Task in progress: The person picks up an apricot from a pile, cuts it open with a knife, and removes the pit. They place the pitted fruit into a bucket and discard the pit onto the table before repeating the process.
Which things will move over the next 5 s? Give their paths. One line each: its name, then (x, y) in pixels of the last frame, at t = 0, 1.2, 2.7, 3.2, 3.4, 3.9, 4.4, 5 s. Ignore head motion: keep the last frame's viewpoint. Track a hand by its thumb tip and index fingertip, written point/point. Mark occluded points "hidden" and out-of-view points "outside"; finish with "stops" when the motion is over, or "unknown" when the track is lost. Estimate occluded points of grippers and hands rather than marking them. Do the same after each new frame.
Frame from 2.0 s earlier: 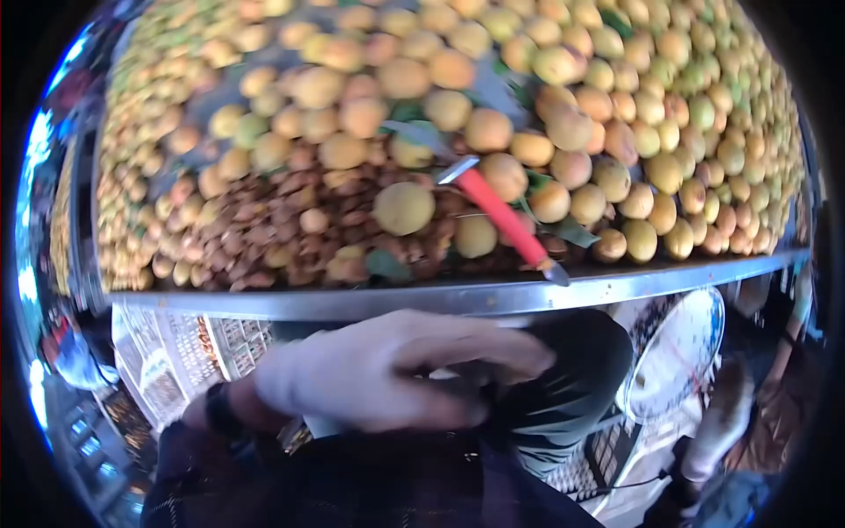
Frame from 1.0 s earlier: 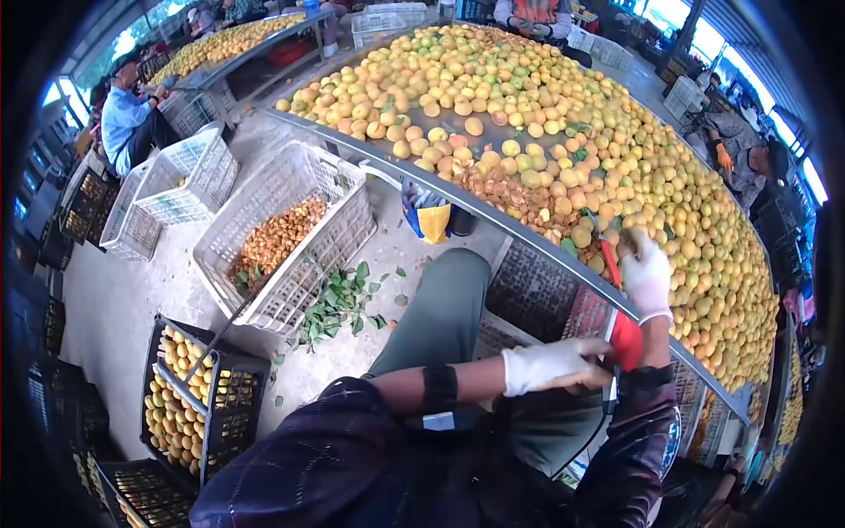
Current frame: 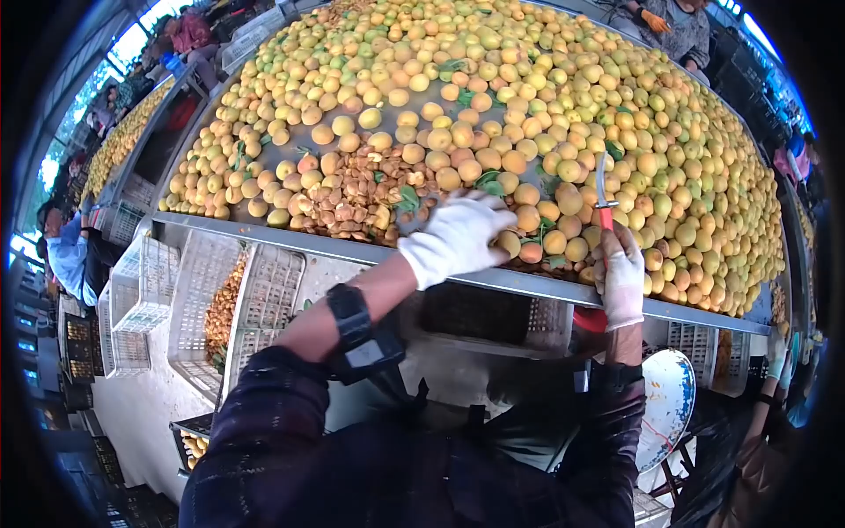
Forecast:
red-handled curved knife: (605, 214) (475, 343) (540, 370) (538, 354) (564, 353) (534, 364) (532, 369) (532, 382)
yellow apricot: hidden (393, 209) (492, 322) (518, 336) (496, 321) (515, 327) (516, 343) (518, 354)
greenish-yellow apricot: hidden (413, 200) (384, 178) stops
left hand: (500, 253)/(508, 227) (392, 222)/(391, 189) (464, 317)/(500, 302) (513, 360)/(524, 306) (463, 324)/(511, 291) (482, 321)/(525, 308) (494, 345)/(525, 327) (519, 372)/(531, 343)
right hand: (607, 235)/(604, 224) (478, 356)/(489, 348) (517, 386)/(534, 340) (561, 349)/(505, 351) (557, 375)/(548, 330) (523, 382)/(531, 353) (516, 386)/(514, 366) (524, 385)/(512, 380)

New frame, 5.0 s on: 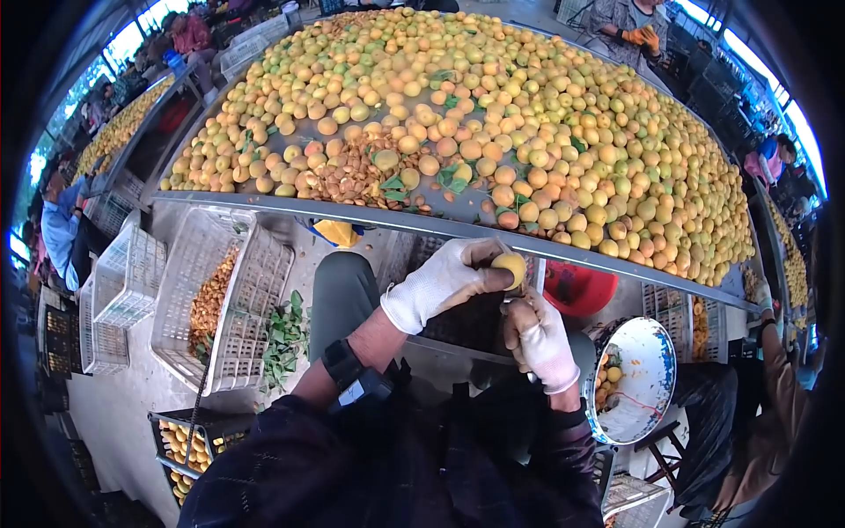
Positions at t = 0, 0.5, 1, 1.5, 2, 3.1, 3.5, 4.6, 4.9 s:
red-handled curved knife: (523, 306) (526, 298) (543, 286) (595, 175) (566, 153) (543, 205) (571, 191) (578, 185) (568, 174)
yellow apricot: (508, 269) (507, 260) (513, 251) (512, 224) (507, 198) (472, 265) (495, 215) (503, 212) (493, 201)
left hand: (512, 280)/(518, 264) (518, 270)/(524, 261) (516, 258)/(524, 242) (498, 196)/(522, 212) (498, 175)/(515, 188) (481, 217)/(489, 249) (489, 194)/(509, 217) (492, 194)/(504, 199) (482, 181)/(500, 195)
right hand: (517, 298)/(504, 307) (516, 292)/(506, 301) (537, 274)/(530, 284) (603, 153)/(583, 147) (581, 142)/(548, 133) (512, 204)/(507, 203) (548, 183)/(536, 178) (566, 153)/(560, 159) (556, 147)/(547, 160)

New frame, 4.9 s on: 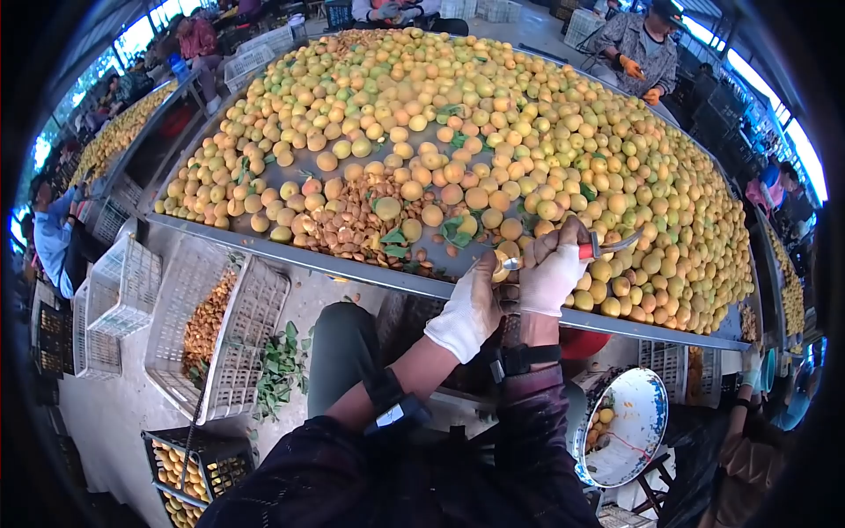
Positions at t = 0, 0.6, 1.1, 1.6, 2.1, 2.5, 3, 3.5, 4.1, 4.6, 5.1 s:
red-handled curved knife: (581, 251) (567, 236) (547, 270) (568, 288) (565, 291) (575, 316) (544, 339) (547, 346) (535, 371) (539, 374) (545, 374)
yellow apricot: (499, 267) (485, 246) (514, 279) hidden hidden hidden hidden hidden hidden hidden hidden
greenish-yellow apricot: (387, 207) (387, 207) (387, 207) (396, 192) (523, 277) (509, 275) (534, 295) (535, 305) (532, 331) (533, 345) (531, 343)
left hand: (490, 248)/(506, 259) (478, 234)/(488, 243) (436, 238)/(440, 217) (394, 211)/(396, 184) (496, 275)/(518, 263) (490, 269)/(511, 260) (508, 291)/(537, 280) (509, 297)/(543, 292) (525, 331)/(536, 303) (535, 357)/(546, 322) (534, 371)/(548, 332)
right hand: (571, 220)/(561, 233) (558, 205)/(551, 208) (514, 281)/(513, 274) (539, 288)/(533, 276) (522, 307)/(522, 262) (554, 320)/(549, 308) (526, 343)/(542, 322) (532, 354)/(536, 329) (540, 365)/(518, 372) (535, 368)/(527, 358) (533, 371)/(526, 365)

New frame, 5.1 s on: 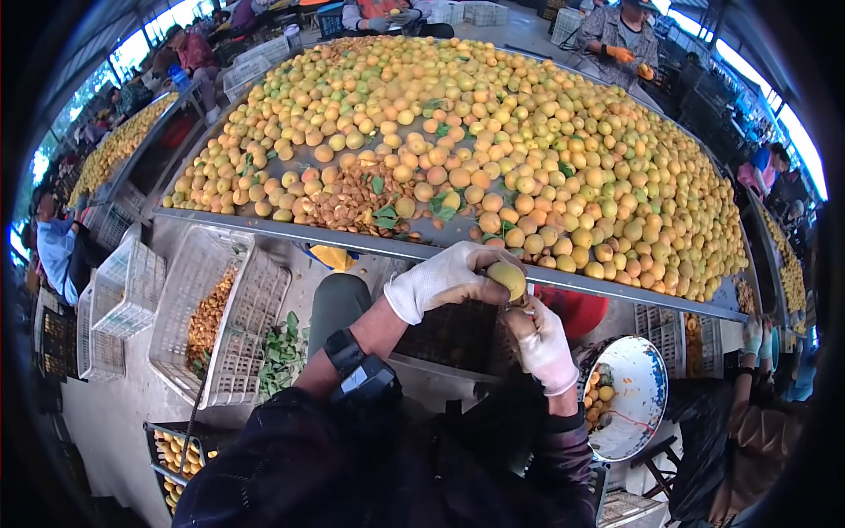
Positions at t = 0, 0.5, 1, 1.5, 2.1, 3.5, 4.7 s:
red-handled curved knife: (524, 314) (527, 317) (594, 250) (573, 235) (562, 231) (555, 217) (507, 229)
greenish-yellow apricot: (506, 280) (498, 284) (509, 286) (503, 277) (475, 237) (454, 214) hidden
left hand: (508, 302)/(522, 273) (495, 299)/(510, 282) (498, 257)/(526, 280) (507, 265)/(518, 267) (462, 207)/(478, 229) (459, 209)/(468, 211) (484, 207)/(485, 211)
right hand: (511, 308)/(507, 309) (523, 312)/(518, 317) (616, 226)/(586, 222) (592, 217)/(557, 209) (541, 200)/(528, 206) (541, 193)/(526, 195) (483, 234)/(498, 201)

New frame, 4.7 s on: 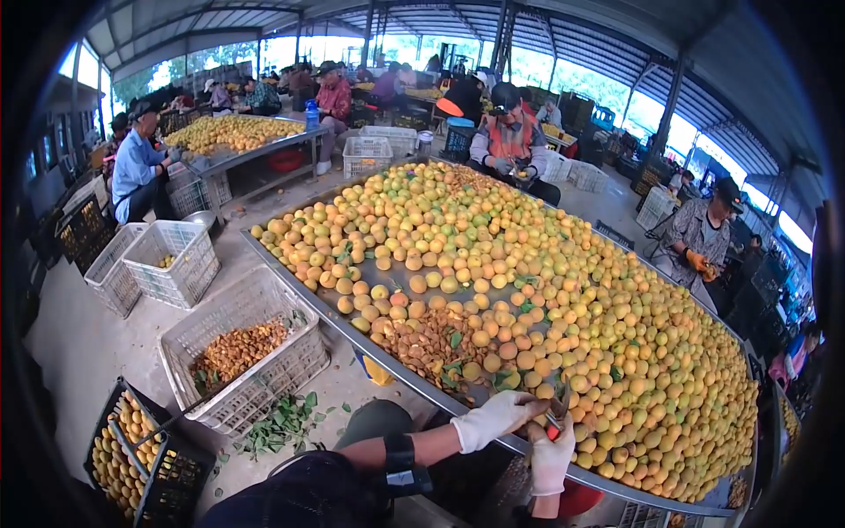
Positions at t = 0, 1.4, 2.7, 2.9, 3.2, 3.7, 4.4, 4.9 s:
red-handled curved knife: (554, 428) (545, 470) (536, 498) (534, 504) (614, 486) (606, 463) (605, 449) (595, 451)
yellow-orange apricot: hidden (543, 443) (530, 472) (519, 476) (535, 482) (541, 472) (533, 448) (529, 455)
left hand: (544, 405)/(542, 405) (532, 431)/(550, 437) (526, 478)/(542, 464) (509, 487)/(526, 474) (541, 463)/(545, 477) (544, 459)/(553, 461) (534, 431)/(541, 434) (530, 432)/(533, 447)
right hand: (535, 426)/(556, 402) (533, 473)/(545, 463) (525, 498)/(522, 494) (524, 504)/(523, 503) (639, 474)/(619, 458) (631, 455)/(612, 440) (609, 422)/(602, 416) (606, 428)/(592, 421)

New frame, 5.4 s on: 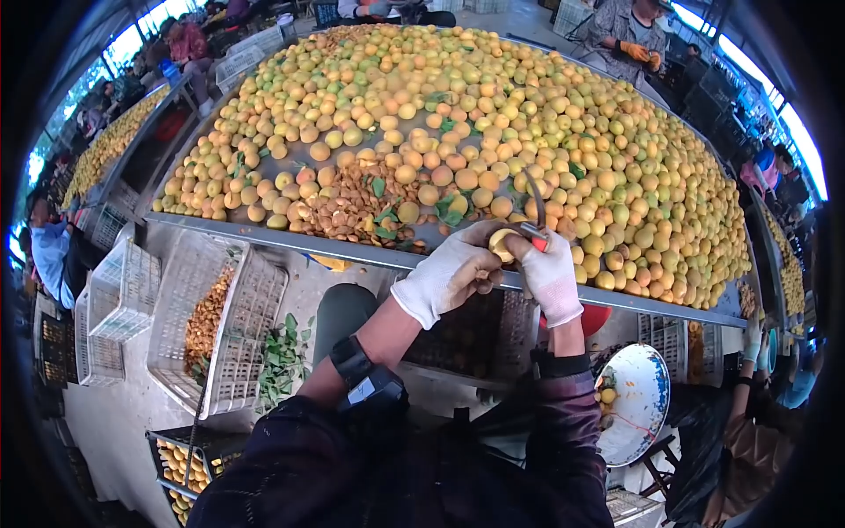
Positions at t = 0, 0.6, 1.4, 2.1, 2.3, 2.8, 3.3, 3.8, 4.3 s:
red-handled curved knife: (540, 242) (552, 271) (542, 262) (557, 323) (575, 326) (564, 332) (544, 337) (540, 345) (555, 351)
yellow-orange apricot: (504, 244) (515, 272) hidden hidden hidden hidden hidden hidden hidden
orange apricot: hidden hidden (492, 226) (536, 286) (520, 284) (517, 285) (534, 307) (536, 312) (549, 330)
left hand: (499, 259)/(512, 233) (461, 244)/(465, 230) (480, 248)/(490, 203) (527, 299)/(534, 271) (506, 289)/(519, 265) (501, 282)/(527, 271) (515, 307)/(545, 295) (527, 321)/(545, 294) (547, 337)/(561, 312)
right hand: (508, 241)/(510, 235) (520, 273)/(519, 276) (511, 260)/(511, 246) (525, 313)/(556, 269) (541, 317)/(562, 278) (548, 335)/(550, 314) (533, 340)/(540, 328) (535, 353)/(527, 336) (553, 357)/(531, 354)

